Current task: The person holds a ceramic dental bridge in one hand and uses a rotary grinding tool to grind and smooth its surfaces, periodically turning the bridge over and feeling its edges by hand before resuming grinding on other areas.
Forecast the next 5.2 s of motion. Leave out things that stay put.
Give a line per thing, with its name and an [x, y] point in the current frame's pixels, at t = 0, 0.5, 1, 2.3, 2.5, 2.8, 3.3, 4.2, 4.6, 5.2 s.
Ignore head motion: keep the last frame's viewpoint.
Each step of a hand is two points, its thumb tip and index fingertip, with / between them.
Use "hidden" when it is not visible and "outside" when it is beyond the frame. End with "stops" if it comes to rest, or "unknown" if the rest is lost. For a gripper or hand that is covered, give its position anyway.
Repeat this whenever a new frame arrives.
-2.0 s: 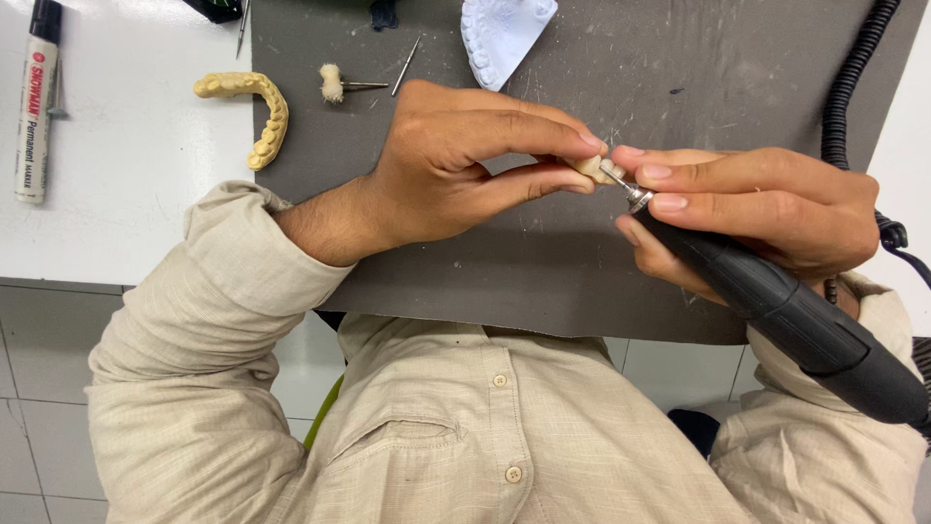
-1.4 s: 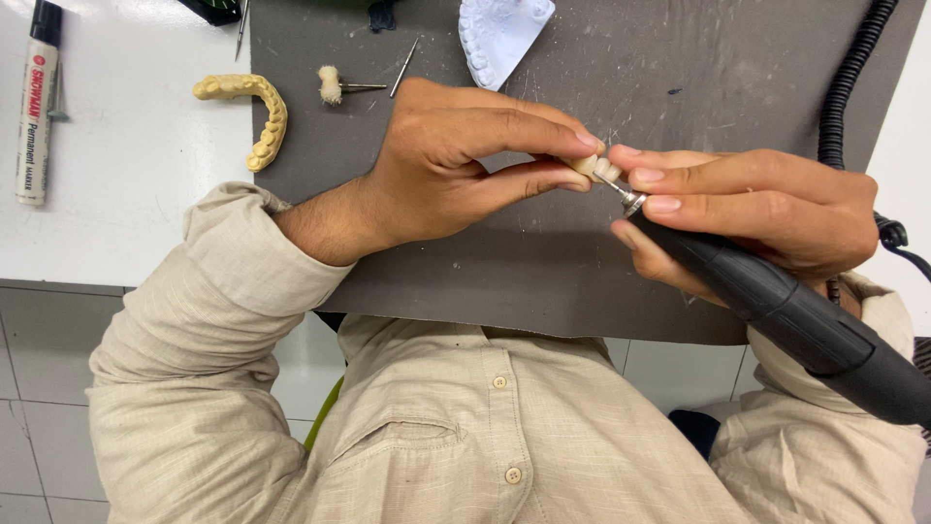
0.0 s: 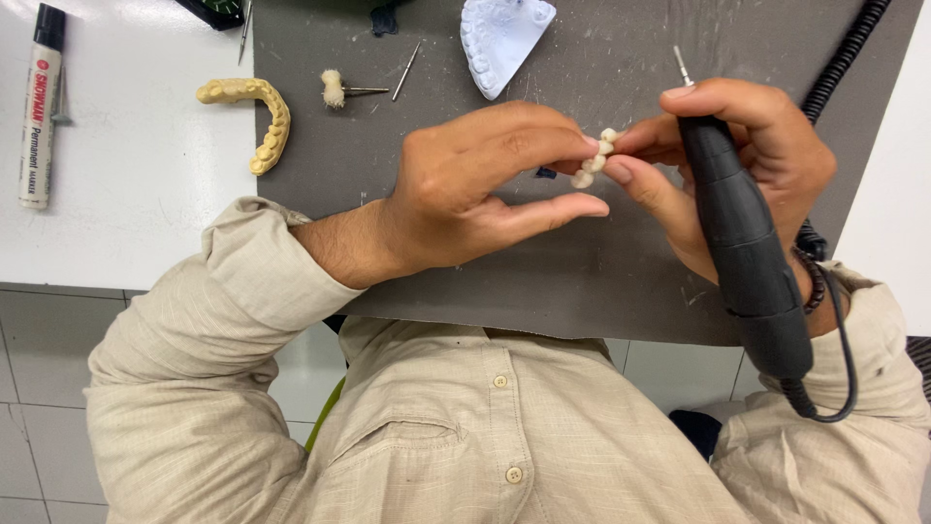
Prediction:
white ceramic dental bridge: [595, 159] [573, 164] [589, 162] [597, 180] stops
black rotary grinding tool: [745, 247] [741, 241] [750, 254] [791, 273] [790, 274] [788, 272] [791, 273] [787, 286] [780, 289] [786, 284]
left hand: [593, 209]/[584, 153] [572, 186]/[583, 136] [574, 181]/[589, 147] [583, 195]/[600, 173] [583, 196]/[599, 172] [581, 196]/[597, 171] stops
right hand: [618, 153]/[670, 88] [601, 163]/[641, 99] [613, 173]/[665, 108] [620, 212]/[651, 181] [622, 218]/[651, 184] [619, 220]/[646, 182] [620, 220]/[649, 185] [613, 226]/[652, 188] [615, 226]/[652, 192] [611, 215]/[647, 180]

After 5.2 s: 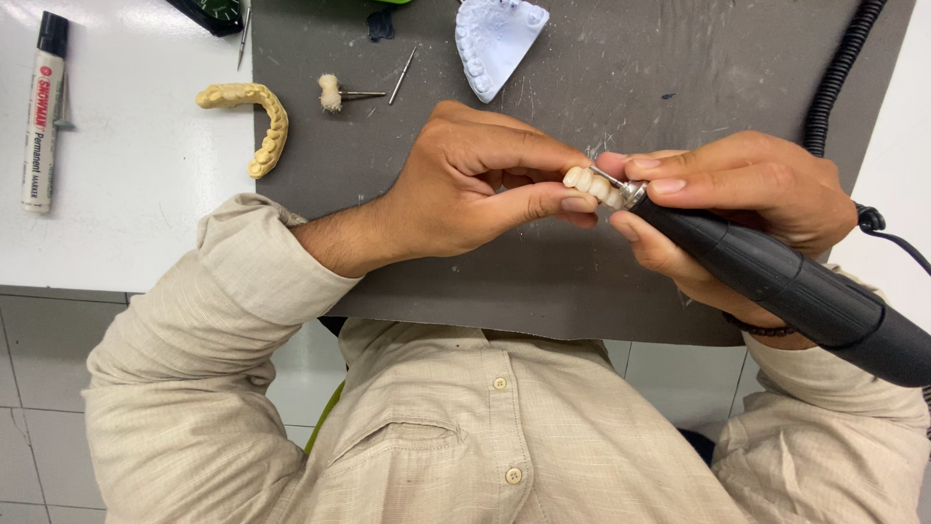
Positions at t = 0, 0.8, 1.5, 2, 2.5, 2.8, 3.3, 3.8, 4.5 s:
white ceramic dental bridge: [592, 185] [595, 193] [593, 191] [591, 195] [590, 191] [589, 192] [586, 153] [597, 149] [590, 145]
black rotary grinding tool: [786, 285] [792, 291] [787, 291] [780, 295] [785, 291] [784, 291] [734, 245] stops
left hand: [575, 195]/[594, 174] [574, 200]/[594, 178] [572, 198]/[591, 177] [572, 208]/[589, 181] [571, 199]/[592, 177] [574, 201]/[590, 181] [571, 170]/[585, 145] [572, 167]/[579, 148] [557, 169]/[546, 117]
right hand: [611, 217]/[645, 182] [619, 229]/[659, 193] [611, 233]/[648, 198] [612, 231]/[647, 194] [617, 229]/[654, 193] [621, 236]/[652, 194] [606, 158]/[660, 100] [599, 148]/[651, 94] [604, 152]/[667, 89]

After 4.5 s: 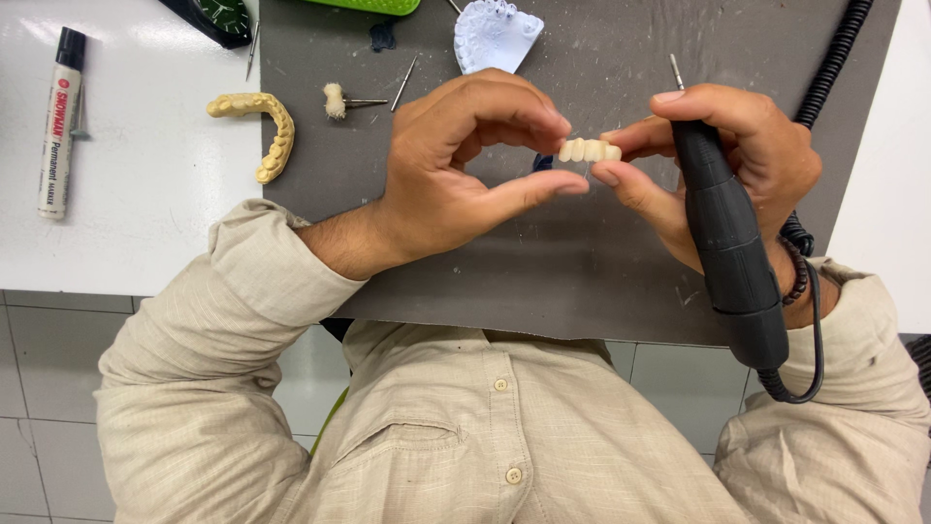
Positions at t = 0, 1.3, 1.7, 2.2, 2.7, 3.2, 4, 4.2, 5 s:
white ceramic dental bridge: [589, 151] [583, 146] [580, 159] [565, 144] [569, 154] [571, 154] stops
black rotary grinding tool: [730, 245] [732, 230] [724, 236] [732, 228] [807, 224] [787, 225] stops
left hand: [557, 175]/[545, 125] [550, 145]/[560, 64] [570, 182]/[584, 133] [559, 162]/[574, 114] [562, 170]/[572, 125] [561, 169]/[576, 120] [561, 160]/[576, 122] stops
right hand: [603, 158]/[664, 96] [601, 150]/[650, 88] [604, 155]/[640, 97] [601, 151]/[640, 92] [650, 166]/[664, 133] [621, 190]/[652, 155] [612, 189]/[643, 158] [622, 188]/[657, 155] [624, 188]/[653, 156]

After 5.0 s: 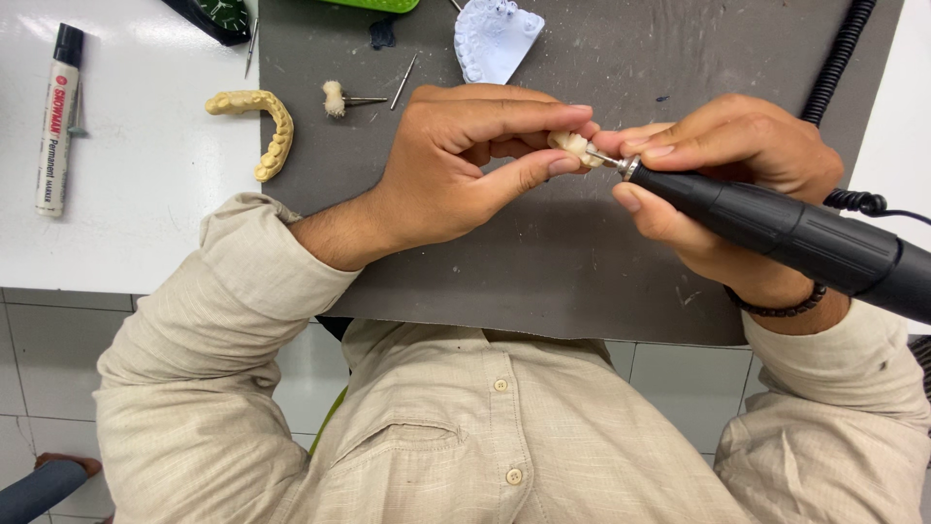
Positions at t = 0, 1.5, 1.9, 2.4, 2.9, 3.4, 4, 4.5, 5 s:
white ceramic dental bridge: [575, 147] [586, 164] [588, 163] [587, 164] [586, 163] [583, 159] [580, 156] [587, 170] [589, 178]
black rotary grinding tool: [788, 231] [742, 249] [738, 254] [810, 234] [798, 262] [791, 261] [786, 263] [784, 239] [750, 247]
left hand: [561, 159]/[577, 119] [569, 175]/[588, 129] [569, 176]/[592, 127] [568, 179]/[589, 152] [570, 172]/[591, 147] [565, 172]/[585, 148] [564, 171]/[581, 144] [570, 192]/[580, 159] [574, 199]/[584, 164]
right hand: [624, 188]/[654, 156] [598, 182]/[664, 111] [603, 193]/[660, 113] [649, 191]/[681, 156] [627, 206]/[655, 178] [621, 206]/[644, 173] [623, 206]/[648, 177] [667, 160]/[701, 105] [610, 174]/[665, 104]

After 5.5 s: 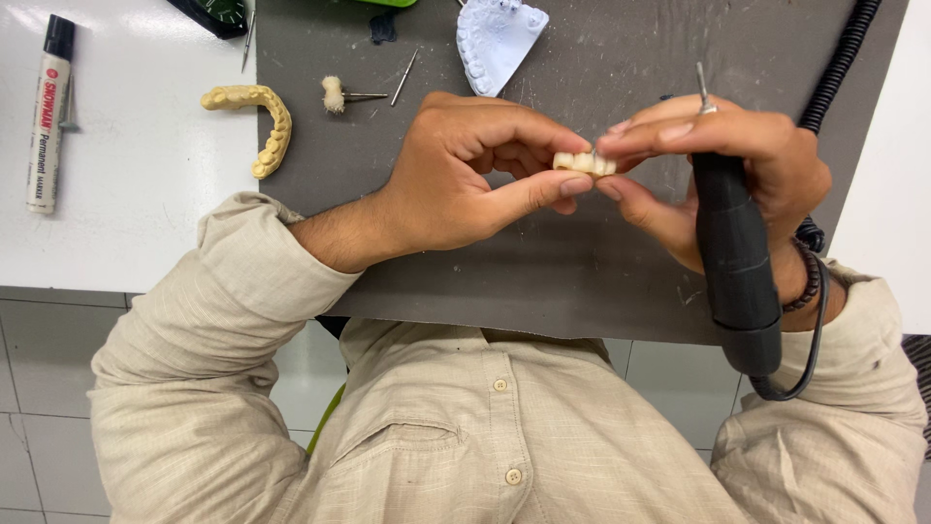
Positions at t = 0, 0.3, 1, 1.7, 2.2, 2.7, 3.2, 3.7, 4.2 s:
white ceramic dental bridge: [585, 164] [580, 168] [592, 188] [593, 163] [589, 161] [595, 190] stops
black rotary grinding tool: [736, 250] [739, 270] [737, 250] [766, 242] [747, 250] [808, 246] [792, 281] stops
left hand: [573, 184]/[584, 152] [569, 186]/[579, 158] [565, 202]/[590, 142] [572, 180]/[567, 152] [574, 174]/[588, 141] [571, 192]/[587, 164] [579, 198]/[592, 171] [577, 194]/[591, 167] [577, 190]/[593, 166]
right hand: [608, 190]/[666, 128] [609, 195]/[677, 150] [612, 162]/[666, 109] [619, 170]/[678, 105] [612, 182]/[677, 112] [654, 199]/[686, 172] [621, 219]/[653, 184] [615, 218]/[639, 181] [617, 219]/[644, 182]

